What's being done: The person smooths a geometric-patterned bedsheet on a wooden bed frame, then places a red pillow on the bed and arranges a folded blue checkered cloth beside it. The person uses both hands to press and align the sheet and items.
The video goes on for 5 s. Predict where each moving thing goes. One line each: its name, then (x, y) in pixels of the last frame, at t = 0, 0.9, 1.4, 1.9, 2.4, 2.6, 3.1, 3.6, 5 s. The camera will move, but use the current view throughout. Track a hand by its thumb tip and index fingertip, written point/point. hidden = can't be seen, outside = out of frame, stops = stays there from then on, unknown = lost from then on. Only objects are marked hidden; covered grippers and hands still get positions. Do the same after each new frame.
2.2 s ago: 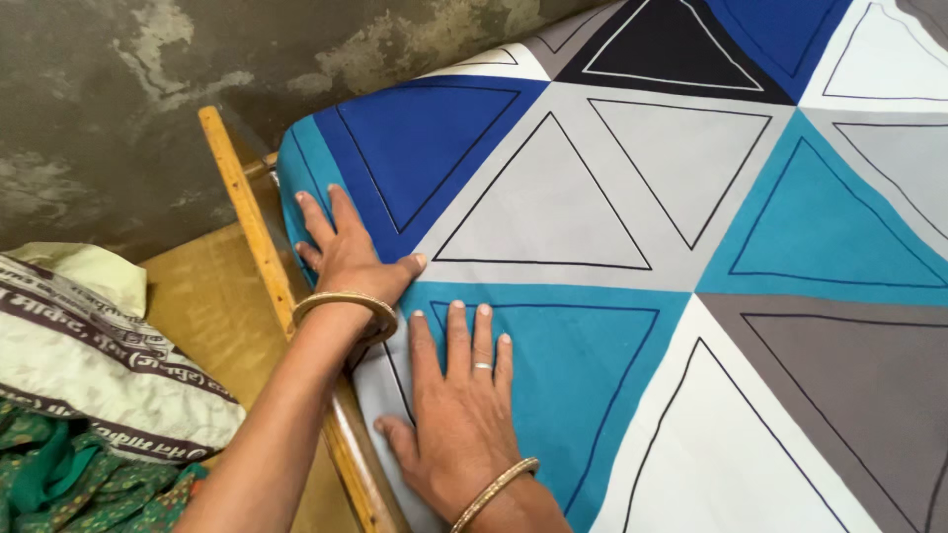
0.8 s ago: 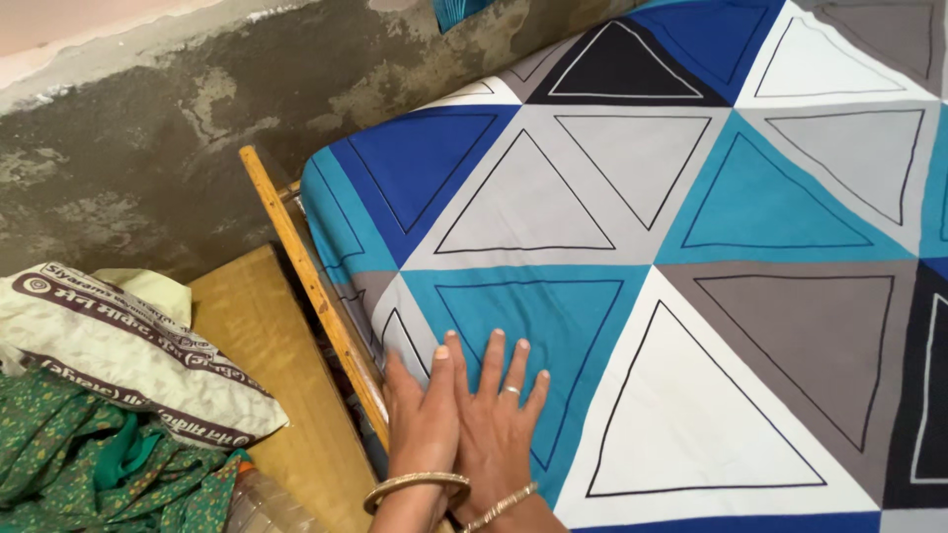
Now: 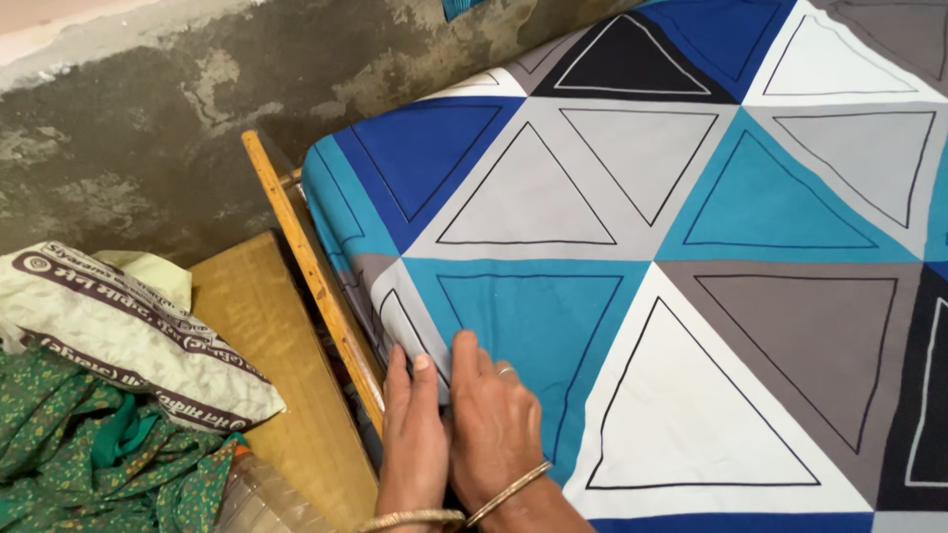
geometric-patterned bedsheet: (667, 266) (675, 260) (666, 253) (667, 258) (679, 278) (681, 286) (695, 309) (696, 309) (697, 317)
left hand: (419, 352)/(402, 339) (428, 390)/(465, 372) (425, 389)/(460, 374) (423, 364)/(456, 356) (404, 316)/(434, 316) (402, 304)/(429, 306) (376, 291)/(404, 296) (374, 303)/(405, 308) (351, 275)/(378, 288)
right hand: (448, 382)/(463, 365) (473, 430)/(476, 315) (443, 388)/(437, 266) (462, 379)/(453, 251) (481, 483)/(519, 326) (465, 502)/(523, 343) (485, 481)/(505, 370) (494, 484)/(534, 348) (449, 454)/(453, 319)

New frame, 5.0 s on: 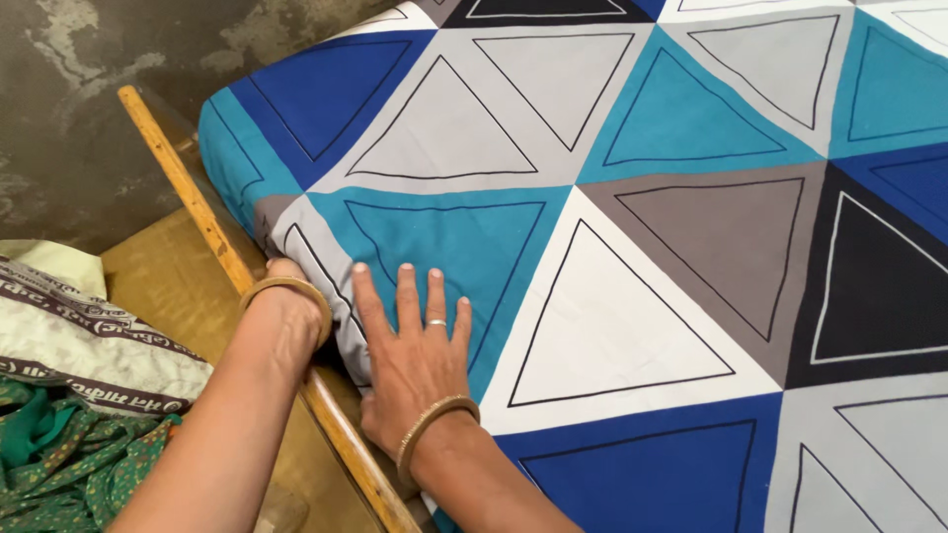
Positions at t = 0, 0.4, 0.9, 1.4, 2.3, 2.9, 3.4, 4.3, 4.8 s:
geometric-patterned bedsheet: (622, 237) (621, 246) (625, 230) (609, 217) (588, 221) (579, 190) (588, 187) (549, 163) (534, 159)
left hand: (269, 238)/(307, 252) (278, 249)/(307, 267) (312, 250)/(331, 236) (267, 230)/(267, 229) (269, 237)/(249, 213) (381, 182)/(338, 128) (336, 163)/(274, 88) (307, 104)/(250, 78) (313, 191)/(291, 135)
right hand: (377, 399)/(362, 259) (387, 384)/(371, 243) (398, 372)/(406, 234) (383, 387)/(373, 253) (338, 345)/(315, 273) (334, 329)/(307, 298) (470, 197)/(510, 154) (334, 125)/(351, 67) (323, 195)/(314, 157)

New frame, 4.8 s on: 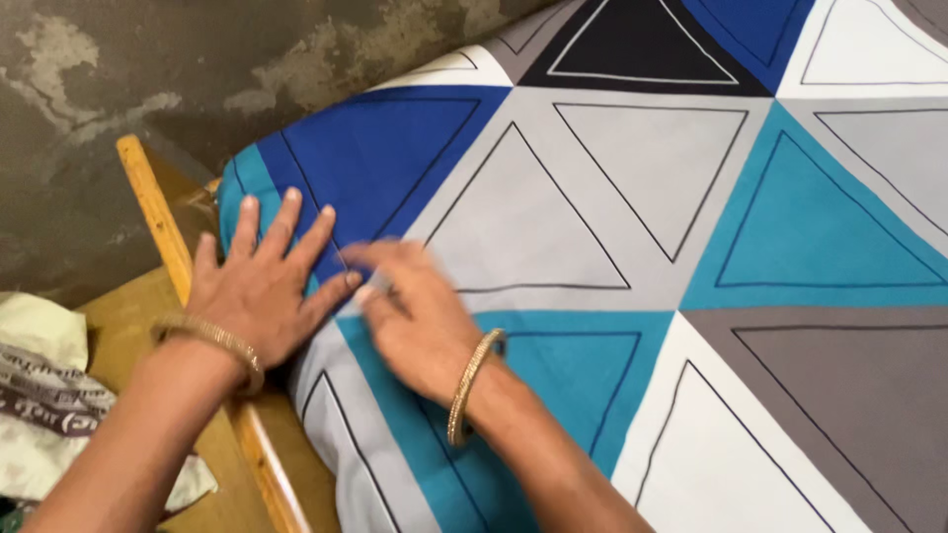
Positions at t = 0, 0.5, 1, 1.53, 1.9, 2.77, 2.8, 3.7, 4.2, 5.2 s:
geometric-patterned bedsheet: (637, 274) (689, 326) (790, 423) outside outside outside outside outside outside outside
left hand: (351, 282)/(329, 205) (443, 412)/(417, 324) outside/(555, 481) outside outside outside outside outside outside outside
right hand: (367, 301)/(357, 246) (443, 446)/(466, 366) outside/(641, 502) outside outside outside outside outside outside outside

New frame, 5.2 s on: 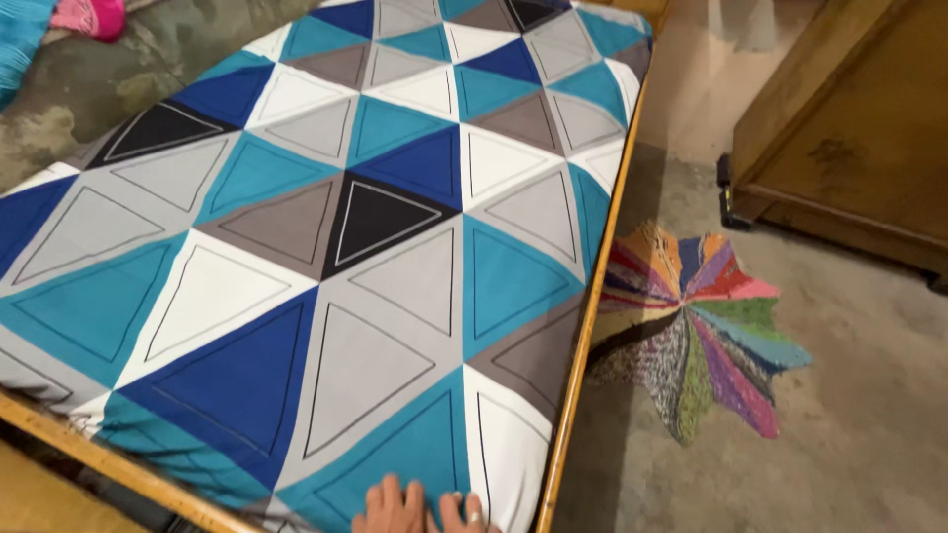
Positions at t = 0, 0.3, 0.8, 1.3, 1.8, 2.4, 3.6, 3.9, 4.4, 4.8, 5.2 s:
geometric-patterned bedsheet: (378, 259) (364, 283) (361, 290) (371, 262) (416, 119) stops
left hand: (439, 506)/(424, 486) outside/(431, 522) outside outside/(442, 480) (447, 331)/(422, 259) outside outside outside unknown
right hand: (437, 531)/(434, 496) outside/(445, 523) outside outside (474, 327)/(479, 262) outside outside unknown

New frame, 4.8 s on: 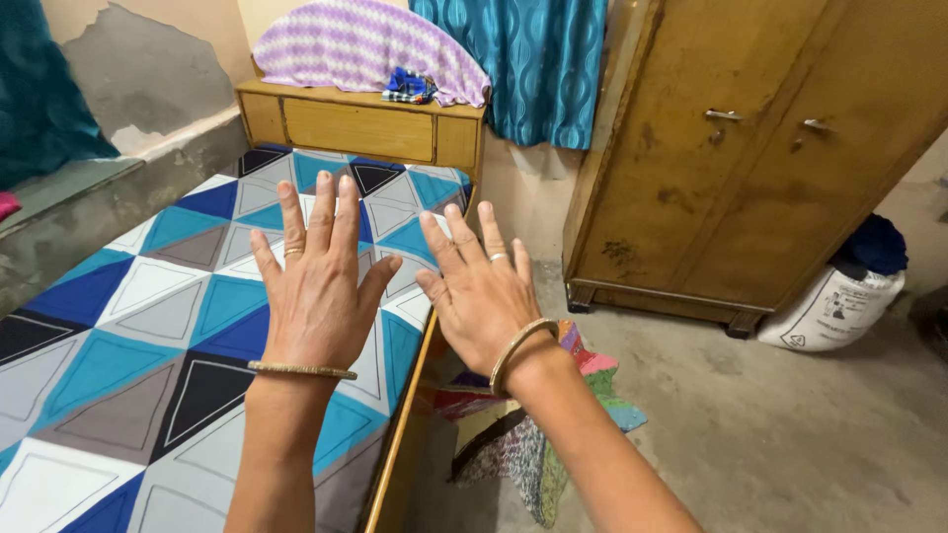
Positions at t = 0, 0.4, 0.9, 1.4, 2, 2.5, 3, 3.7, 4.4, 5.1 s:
geometric-patterned bedsheet: (222, 326) (222, 326) (222, 326) (222, 326) (222, 326) (222, 326) (222, 326) (222, 326) (222, 326) (399, 180)
left hand: (397, 262)/(343, 186) (405, 178)/(371, 123) (440, 132)/(413, 88) (453, 109)/(433, 71) (445, 70)/(429, 39) (448, 47)/(435, 19) (465, 6)/outside (412, 25)/(400, 0) (404, 100)/(390, 86) (433, 176)/(426, 169)
right hand: (420, 273)/(427, 214) (426, 188)/(432, 148) (457, 136)/(459, 106) (465, 103)/(459, 78) (461, 65)/(459, 45) (462, 49)/(459, 31) (474, 6)/outside (417, 23)/(406, 10) (411, 101)/(403, 93) (440, 179)/(443, 175)

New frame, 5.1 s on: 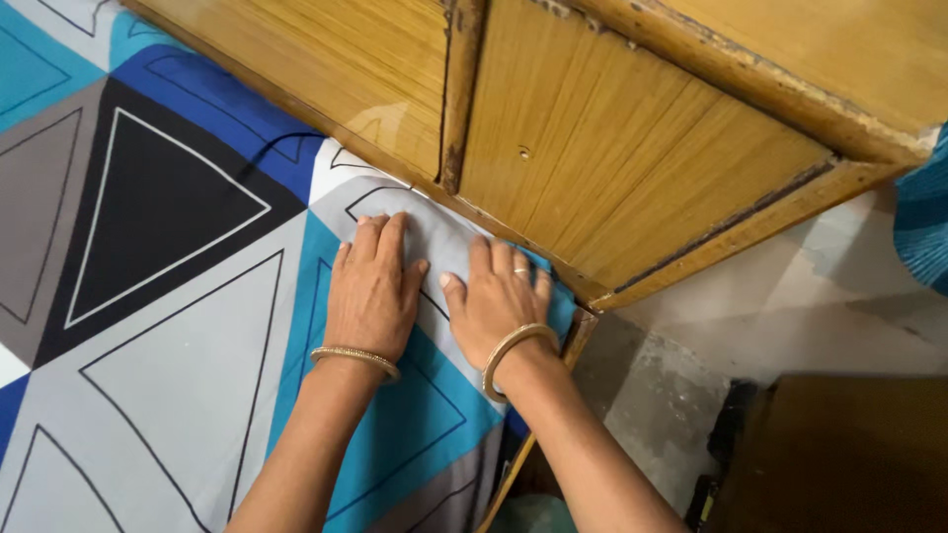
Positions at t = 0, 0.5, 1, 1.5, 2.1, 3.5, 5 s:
geometric-patterned bedsheet: (222, 311) (223, 287) (225, 283) (228, 273) (223, 266) (143, 262) (9, 344)
left hand: (422, 265)/(402, 219) (449, 241)/(449, 225) (483, 245)/(469, 238) (472, 247)/(468, 245) (491, 250)/(464, 242) (403, 215)/(383, 168) (142, 276)/(44, 270)
right hand: (446, 282)/(477, 246) (451, 276)/(492, 264) (474, 287)/(492, 258) (456, 283)/(498, 258) (473, 299)/(524, 293) (435, 266)/(476, 226) (170, 256)/(138, 196)

